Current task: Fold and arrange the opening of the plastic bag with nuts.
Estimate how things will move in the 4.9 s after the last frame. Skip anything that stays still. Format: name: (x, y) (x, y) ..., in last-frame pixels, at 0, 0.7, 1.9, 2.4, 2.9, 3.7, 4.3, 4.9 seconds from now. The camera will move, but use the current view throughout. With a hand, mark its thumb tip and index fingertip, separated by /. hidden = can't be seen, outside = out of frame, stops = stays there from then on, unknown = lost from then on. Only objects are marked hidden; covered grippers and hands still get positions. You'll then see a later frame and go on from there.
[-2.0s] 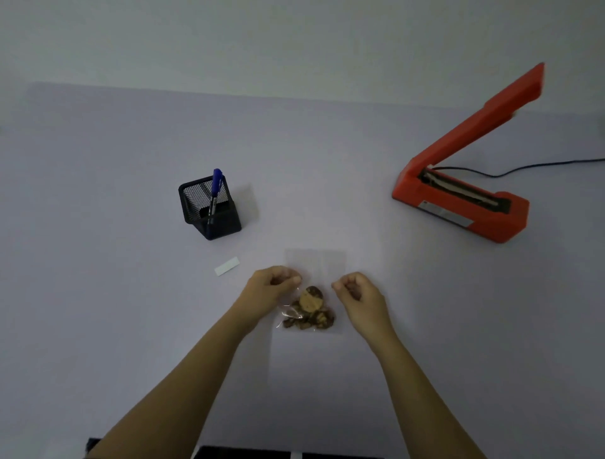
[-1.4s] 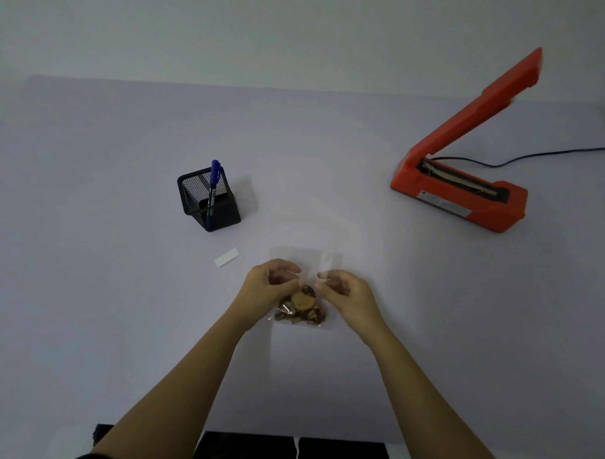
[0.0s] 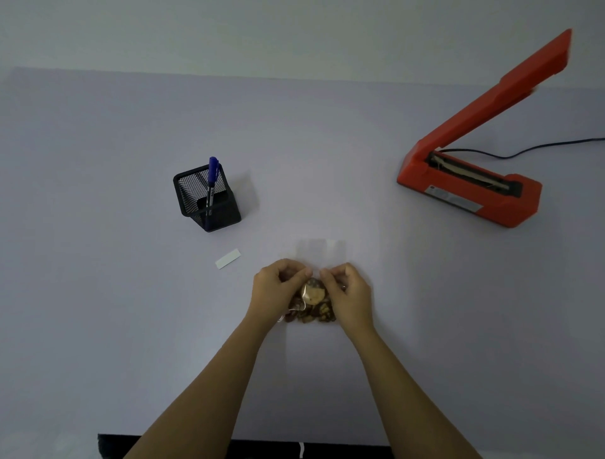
clear plastic bag of nuts: (314, 290) (319, 291) (327, 291) (322, 290) stops
left hand: (308, 270)/(307, 273) (307, 265)/(302, 285) (328, 272)/(321, 270) (321, 269)/(320, 270) (322, 268)/(320, 270) (315, 268)/(315, 274) (312, 276)/(307, 279) (307, 278)/(289, 243)
right hand: (320, 270)/(326, 279) (337, 257)/(337, 278) (348, 258)/(346, 279) (335, 261)/(338, 268) (324, 271)/(329, 277) (324, 272)/(326, 279) (326, 273)/(329, 280) (330, 274)/(339, 272)

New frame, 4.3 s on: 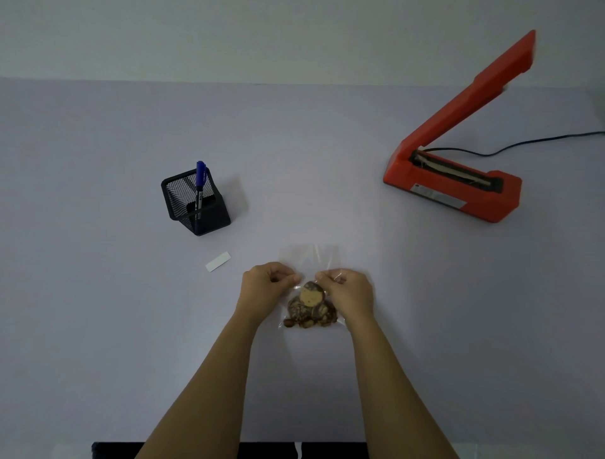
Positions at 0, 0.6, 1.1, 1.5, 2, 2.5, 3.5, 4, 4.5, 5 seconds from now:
clear plastic bag of nuts: (311, 292) (311, 292) (315, 295) (316, 293) (312, 292) (312, 292) (313, 293) (315, 292) (314, 293) (327, 281)
left hand: (302, 276)/(297, 279) (297, 278)/(278, 243) (303, 271)/(305, 272) (306, 268)/(302, 270) (298, 273)/(305, 255) (300, 272)/(305, 261) (296, 270)/(307, 245) (300, 274)/(276, 258) (297, 274)/(279, 262) (315, 261)/(311, 263)
right hand: (316, 273)/(319, 279) (320, 273)/(329, 271) (319, 269)/(324, 270) (322, 267)/(320, 268) (320, 268)/(321, 254) (322, 268)/(323, 256) (324, 267)/(329, 246) (318, 272)/(344, 254) (317, 273)/(330, 267) (334, 264)/(341, 264)

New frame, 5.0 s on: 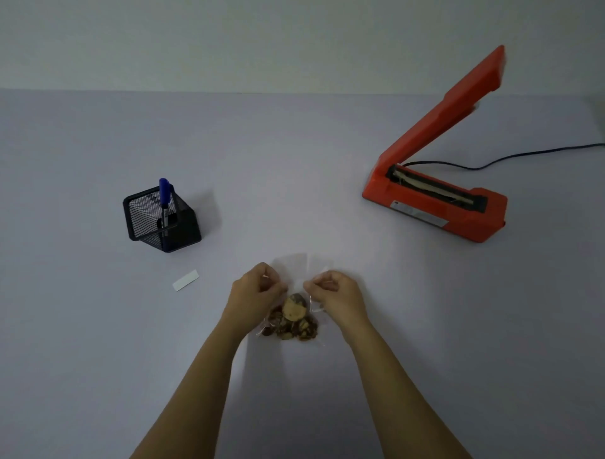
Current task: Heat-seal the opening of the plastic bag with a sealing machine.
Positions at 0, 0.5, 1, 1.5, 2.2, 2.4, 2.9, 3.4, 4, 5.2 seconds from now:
clear plastic bag of nuts: (295, 304) (355, 274) (423, 233) (430, 222) (425, 225) (426, 225) (427, 226) (423, 228) stops
red heat sealer's hinged arm: (442, 116) (442, 116) (442, 116) (442, 116) (442, 116) (442, 116) (442, 116) (442, 116) (461, 141) (435, 188)
left hand: (284, 282)/(280, 284) (345, 255)/(352, 253) (406, 214)/(411, 225) (410, 202)/(414, 215) (408, 202)/(410, 220) (409, 203)/(409, 223) (409, 204)/(410, 223) (408, 202)/(411, 219) (411, 200)/(409, 220) (407, 201)/(405, 221)
right hand: (304, 285)/(311, 286) (380, 264)/(375, 262) (454, 233)/(452, 231) (470, 216)/(467, 215) (467, 218)/(476, 225) (469, 216)/(479, 222) (485, 212)/(494, 221) (542, 63)/(541, 17) (518, 124)/(508, 109) (496, 188)/(492, 169)

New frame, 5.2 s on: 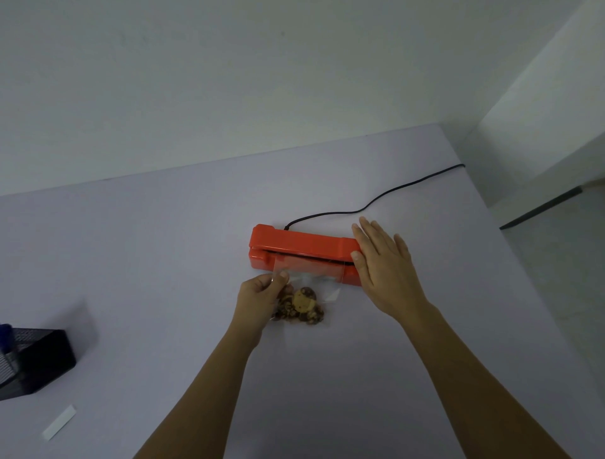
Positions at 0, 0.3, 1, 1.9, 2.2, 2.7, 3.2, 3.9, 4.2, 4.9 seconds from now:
red heat sealer's hinged arm: (317, 246) (316, 247) (315, 247) (315, 247) (316, 247) (315, 246) (319, 239) (280, 202) (218, 198) (218, 198)
left hand: (286, 271)/(292, 289) (286, 271)/(292, 288) (286, 272)/(293, 289) (287, 273)/(294, 288) (287, 273)/(294, 288) (287, 273)/(294, 289) (286, 274)/(293, 292) (287, 273)/(296, 287) (285, 271)/(291, 282) (287, 276)/(283, 248)
right hand: (355, 249)/(357, 223) (355, 252)/(360, 226) (354, 254)/(361, 228) (355, 254)/(362, 228) (355, 253)/(362, 228) (355, 253)/(361, 227) (358, 251)/(371, 205) (274, 207)/(287, 148) (281, 180)/(289, 142) (334, 273)/(326, 288)

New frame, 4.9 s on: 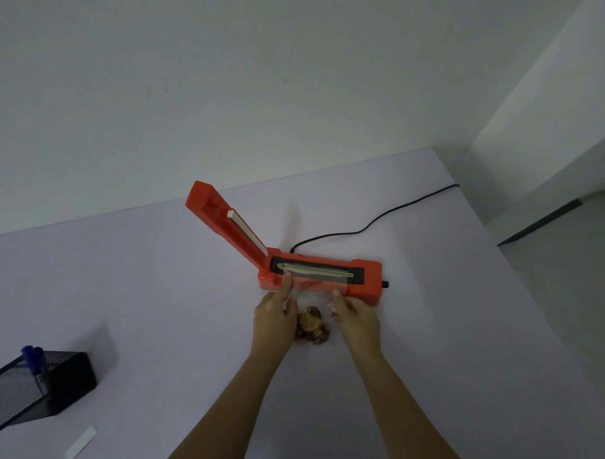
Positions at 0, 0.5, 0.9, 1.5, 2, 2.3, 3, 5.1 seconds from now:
clear plastic bag of nuts: (313, 311) (314, 312) (313, 312) (314, 313) (310, 312) (308, 312) (305, 313) (291, 324)
left hand: (293, 294)/(288, 268) (291, 290)/(295, 274) (289, 288)/(291, 265) (296, 281)/(302, 271) (294, 287)/(299, 280) (290, 288)/(297, 272) (288, 291)/(288, 272) (280, 296)/(285, 286)
right hand: (336, 290)/(330, 305) (334, 284)/(330, 293) (334, 282)/(330, 296) (335, 281)/(332, 290) (324, 279)/(324, 287) (321, 283)/(320, 286) (319, 290)/(321, 282) (299, 306)/(294, 292)

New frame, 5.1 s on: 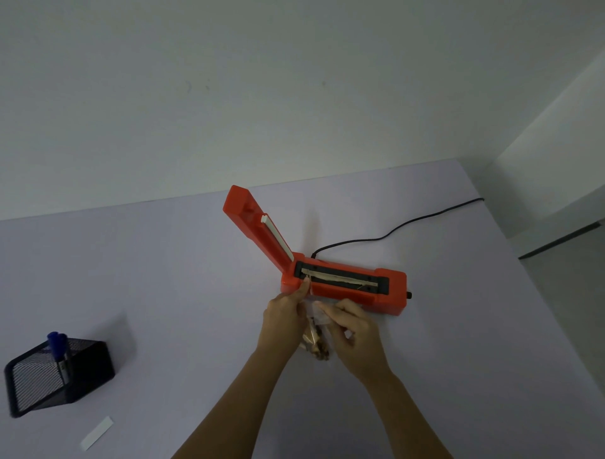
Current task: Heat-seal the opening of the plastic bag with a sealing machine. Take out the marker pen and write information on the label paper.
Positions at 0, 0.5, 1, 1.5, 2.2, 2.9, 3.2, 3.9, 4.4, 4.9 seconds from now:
clear plastic bag of nuts: (317, 329) (322, 320) (295, 374) (247, 426) (211, 438) stops
blue marker pen: (62, 362) (62, 362) (62, 362) (62, 362) (62, 362) (49, 360) (8, 355) outside outside (58, 402)
left hand: (303, 299)/(307, 289) (298, 303)/(299, 276) (269, 362)/(272, 362) (214, 407)/(220, 411) (33, 421)/(42, 404) outside/(21, 366) outside outside outside outside
right hand: (327, 312)/(320, 296) (346, 298)/(341, 288) (316, 342)/(315, 338) (272, 384)/(270, 378) (201, 360)/(194, 347) (27, 345)/(36, 324) outside/(4, 312) outside outside outside

